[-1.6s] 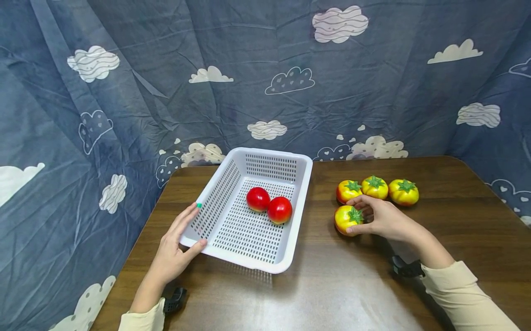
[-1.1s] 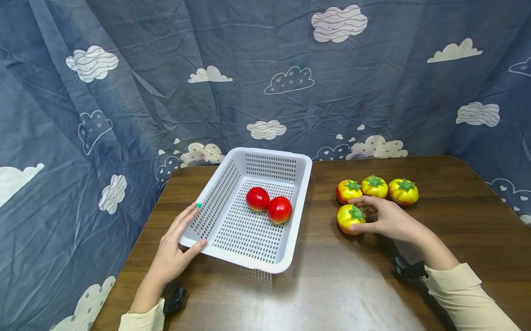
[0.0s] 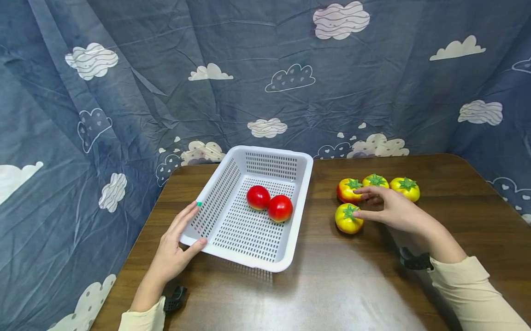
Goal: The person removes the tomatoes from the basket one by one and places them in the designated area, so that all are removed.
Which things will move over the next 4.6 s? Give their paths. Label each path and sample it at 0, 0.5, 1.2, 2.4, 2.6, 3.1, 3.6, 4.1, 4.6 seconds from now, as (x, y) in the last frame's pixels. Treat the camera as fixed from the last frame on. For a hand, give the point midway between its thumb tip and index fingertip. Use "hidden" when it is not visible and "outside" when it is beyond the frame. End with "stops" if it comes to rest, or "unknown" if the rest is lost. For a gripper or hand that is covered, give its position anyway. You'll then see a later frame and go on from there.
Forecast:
yellow and red tomato: (258, 198) (258, 198) (258, 198) (256, 198) (256, 197) (254, 194) (250, 194) (242, 200) (240, 203)
right hand: (358, 203) (327, 184) (280, 178) (253, 189) (252, 192) (253, 192) (253, 194) (247, 201) (248, 203)

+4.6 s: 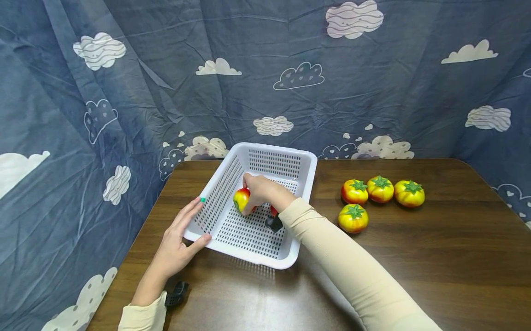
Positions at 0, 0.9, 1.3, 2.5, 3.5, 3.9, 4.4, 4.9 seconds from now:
yellow and red tomato: (245, 200) (247, 198) (251, 194) (270, 187) (292, 187) (301, 188) (311, 193) (331, 198)
right hand: (252, 201) (256, 197) (261, 192) (276, 186) (302, 186) (312, 188) (323, 192) (343, 197)

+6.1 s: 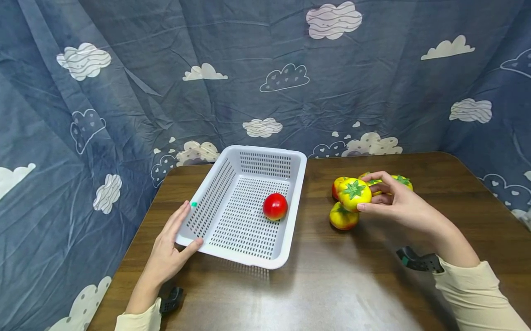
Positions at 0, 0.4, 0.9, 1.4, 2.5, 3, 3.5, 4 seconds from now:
yellow and red tomato: (355, 195) (360, 196) (371, 200) (377, 207) (377, 211) stops
right hand: (366, 193) (373, 193) (384, 199) (389, 204) (391, 208) stops

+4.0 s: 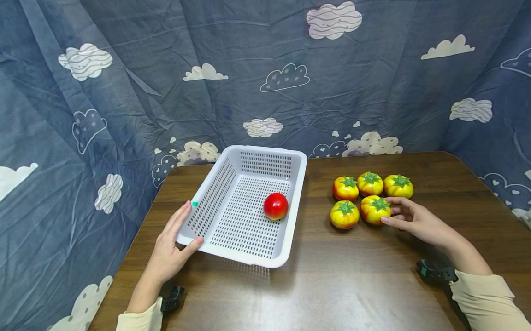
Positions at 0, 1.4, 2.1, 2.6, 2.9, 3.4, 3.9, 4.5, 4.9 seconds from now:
yellow and red tomato: (276, 206) (276, 206) (276, 206) (276, 206) (276, 206) (276, 206) (276, 206) (271, 209) (264, 211)
right hand: (390, 208) (398, 191) (366, 178) (329, 182) (310, 185) (290, 189) (281, 195) (277, 204) (272, 207)

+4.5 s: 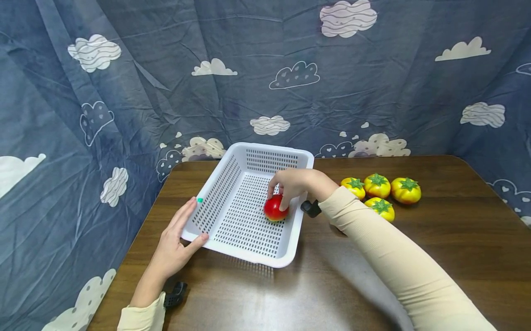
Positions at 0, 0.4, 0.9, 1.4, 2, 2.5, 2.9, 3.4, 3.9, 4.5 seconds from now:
yellow and red tomato: (276, 209) (270, 210) (260, 209) (256, 214) (254, 210) (252, 206) (254, 202) (258, 200) (266, 198) (268, 199)
right hand: (283, 204) (278, 206) (270, 206) (268, 210) (263, 208) (255, 203) (257, 200) (263, 196) (270, 193) (269, 191)

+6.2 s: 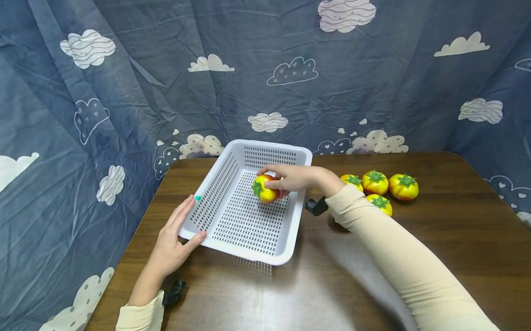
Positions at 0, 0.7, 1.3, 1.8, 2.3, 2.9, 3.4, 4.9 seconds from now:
yellow and red tomato: (266, 188) (275, 178) (285, 177) (293, 177) (308, 177) (325, 176) (336, 176) (376, 176)
right hand: (269, 181) (280, 171) (292, 170) (301, 170) (317, 169) (335, 167) (347, 167) (388, 168)

